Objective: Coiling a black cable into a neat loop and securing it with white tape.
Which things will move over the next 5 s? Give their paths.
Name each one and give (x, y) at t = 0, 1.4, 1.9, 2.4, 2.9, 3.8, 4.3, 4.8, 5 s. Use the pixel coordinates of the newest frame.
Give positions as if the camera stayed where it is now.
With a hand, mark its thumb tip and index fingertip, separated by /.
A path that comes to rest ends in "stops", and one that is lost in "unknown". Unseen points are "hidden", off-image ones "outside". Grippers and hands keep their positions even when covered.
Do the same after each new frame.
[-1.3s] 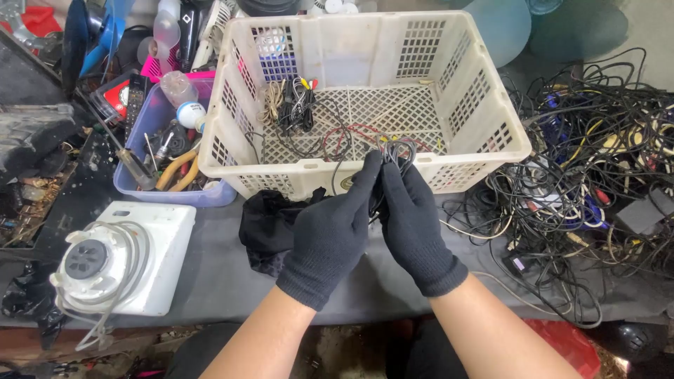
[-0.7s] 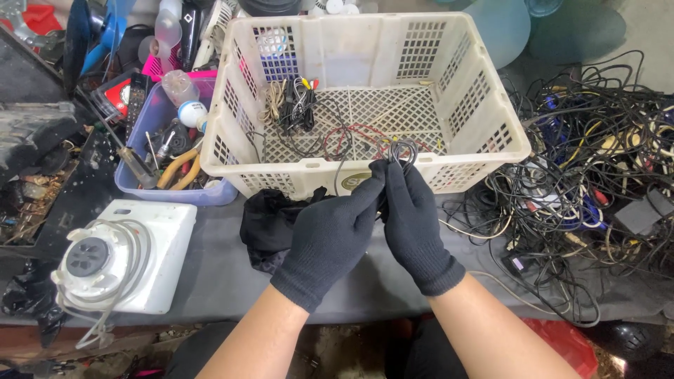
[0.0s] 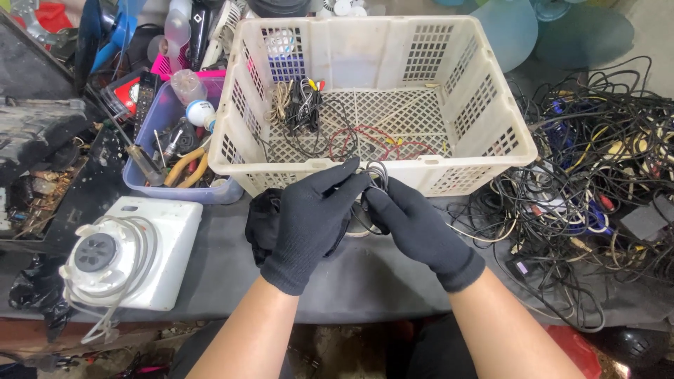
black cable: (372, 189) (361, 184) (437, 145) (367, 183) (368, 184) (400, 165) (378, 172) (371, 179) (372, 179)
left hand: (366, 179)/(356, 161) (370, 182)/(356, 144) (382, 224)/(386, 201) (364, 206)/(362, 206) (356, 201)/(356, 191) (361, 182)/(361, 168) (358, 168)/(365, 162) (364, 178)/(358, 172) (360, 170)/(352, 164)
right hand: (372, 190)/(366, 206) (372, 185)/(369, 200) (435, 148)/(421, 157) (373, 187)/(380, 205) (375, 187)/(377, 207) (400, 170)/(386, 183) (376, 179)/(372, 193) (363, 187)/(359, 193) (362, 189)/(357, 189)

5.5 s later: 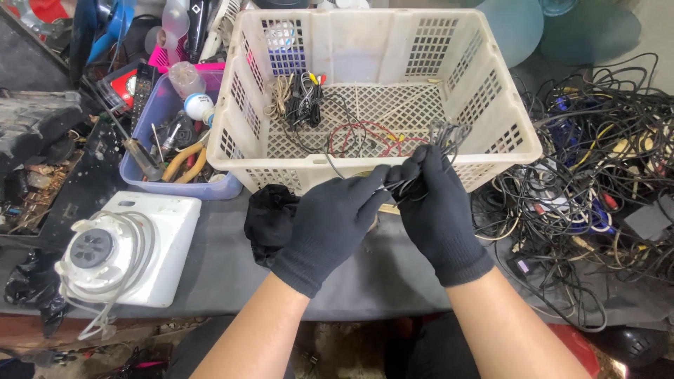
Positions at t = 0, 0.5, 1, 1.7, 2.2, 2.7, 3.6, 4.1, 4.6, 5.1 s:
black cable: (428, 164) (427, 147) (374, 183) (386, 175) (445, 153) (387, 166) (417, 154) (464, 159) (443, 147) (367, 175)
left hand: (371, 206)/(379, 185) (373, 218)/(375, 199) (364, 202)/(364, 201) (354, 185)/(355, 169) (371, 179)/(374, 164) (371, 173)/(367, 165) (384, 201)/(401, 150) (378, 215)/(378, 196) (367, 214)/(371, 206) (363, 217)/(362, 209)
right hand: (432, 145)/(417, 153) (414, 153)/(406, 173) (381, 193)/(380, 207) (382, 189)/(375, 210) (431, 154)/(412, 161) (377, 173)/(374, 177) (409, 155)/(394, 169) (461, 149)/(447, 162) (433, 147)/(420, 157) (363, 179)/(365, 191)

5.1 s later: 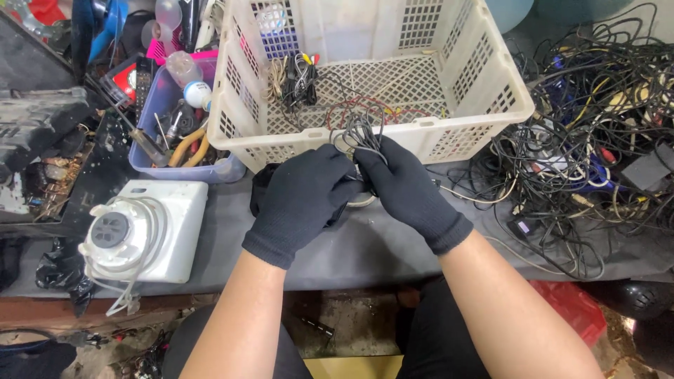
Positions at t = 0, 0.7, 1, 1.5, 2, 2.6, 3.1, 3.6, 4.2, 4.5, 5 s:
black cable: (360, 143) (350, 163) (370, 138) (387, 135) (391, 134) (424, 123) (439, 96) (370, 146) (362, 154) (375, 143) (377, 144)
left hand: (359, 184)/(357, 177) (326, 150)/(321, 152) (313, 144)/(320, 136) (361, 161)/(361, 118) (372, 169)/(373, 121) (368, 161)/(378, 137) (366, 164)/(368, 159) (345, 173)/(343, 156) (340, 148)/(337, 137) (339, 140)/(340, 132) (357, 138)/(359, 132)
right hand: (356, 147)/(361, 161) (354, 171)/(357, 183) (364, 148)/(365, 166) (374, 130)/(368, 146) (378, 143)/(374, 135) (422, 121)/(407, 129) (426, 110)/(413, 128) (370, 156)/(372, 168) (363, 166)/(364, 182) (368, 155)/(365, 169) (360, 152)/(360, 162)

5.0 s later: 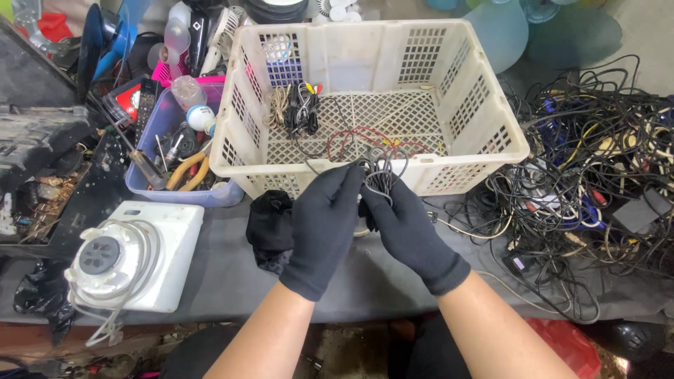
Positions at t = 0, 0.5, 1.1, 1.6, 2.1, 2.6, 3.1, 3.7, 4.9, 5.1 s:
black cable: (379, 179) (404, 166) (412, 162) (400, 164) (419, 159) (423, 149) (376, 180) (404, 165) (402, 163) (416, 160)
left hand: (361, 173)/(363, 167) (384, 203)/(383, 155) (366, 195)/(372, 183) (372, 187)/(376, 162) (384, 197)/(386, 150) (376, 198)/(372, 195) (359, 194)/(354, 187) (347, 166)/(349, 149) (379, 193)/(382, 151) (377, 192)/(384, 161)
right hand: (362, 186)/(361, 195) (393, 177)/(387, 163) (403, 167)/(396, 163) (381, 170)/(374, 174) (407, 162)/(393, 163) (405, 154)/(400, 171) (375, 192)/(369, 207) (388, 172)/(378, 185) (383, 172)/(374, 178) (405, 165)/(393, 164)

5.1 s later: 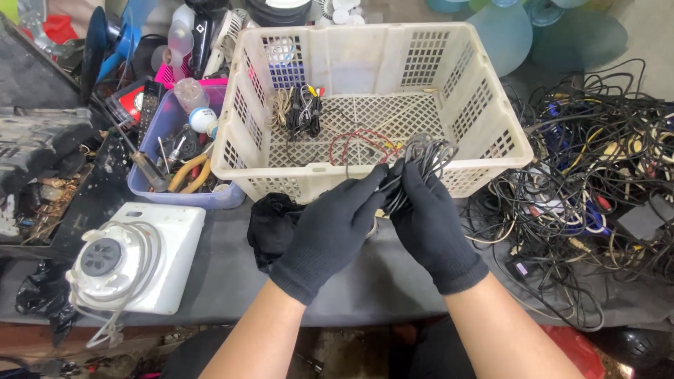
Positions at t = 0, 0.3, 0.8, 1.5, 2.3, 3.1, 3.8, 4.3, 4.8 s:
black cable: (419, 164) (415, 165) (406, 172) (473, 142) (374, 188) (408, 169) (405, 166) (407, 169) (418, 164)
left hand: (379, 197)/(386, 165) (381, 203)/(384, 184) (383, 201)/(381, 200) (372, 204)/(377, 201) (355, 199)/(355, 194) (349, 175)/(349, 167) (346, 175)/(341, 133) (362, 178)/(357, 152) (384, 193)/(358, 156)
right hand: (408, 169)/(395, 167) (408, 164)/(395, 162) (377, 174)/(369, 173) (469, 137)/(446, 149) (372, 201)/(373, 224) (395, 178)/(381, 189) (389, 175)/(378, 180) (384, 175)/(375, 188) (396, 170)/(386, 162)

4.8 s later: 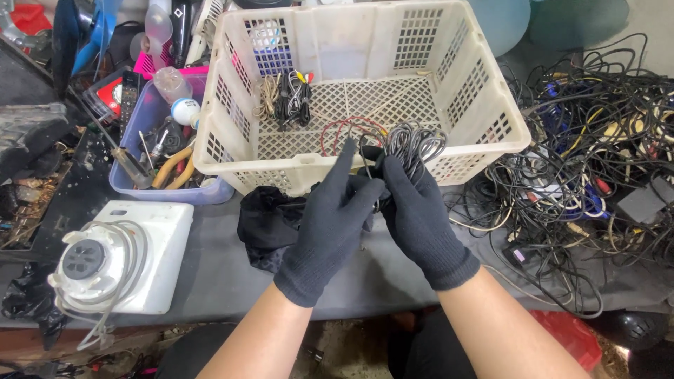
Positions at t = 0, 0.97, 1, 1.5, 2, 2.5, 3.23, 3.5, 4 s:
black cable: (409, 154) (385, 163) (383, 163) (375, 169) (368, 177) (443, 148) (368, 172) (368, 180) (404, 151)
left hand: (373, 185)/(346, 147) (350, 163)/(348, 155) (349, 161)/(349, 156) (352, 165)/(349, 153) (350, 165)/(344, 153) (382, 223)/(380, 215) (356, 201)/(353, 196) (355, 200)/(344, 194) (332, 162)/(339, 151)
right hand: (385, 160)/(375, 153) (367, 172)/(362, 179) (365, 172)/(360, 180) (350, 170)/(351, 187) (352, 185)/(346, 192) (435, 138)/(426, 134) (359, 185)/(364, 203) (363, 193)/(365, 214) (385, 158)/(377, 180)

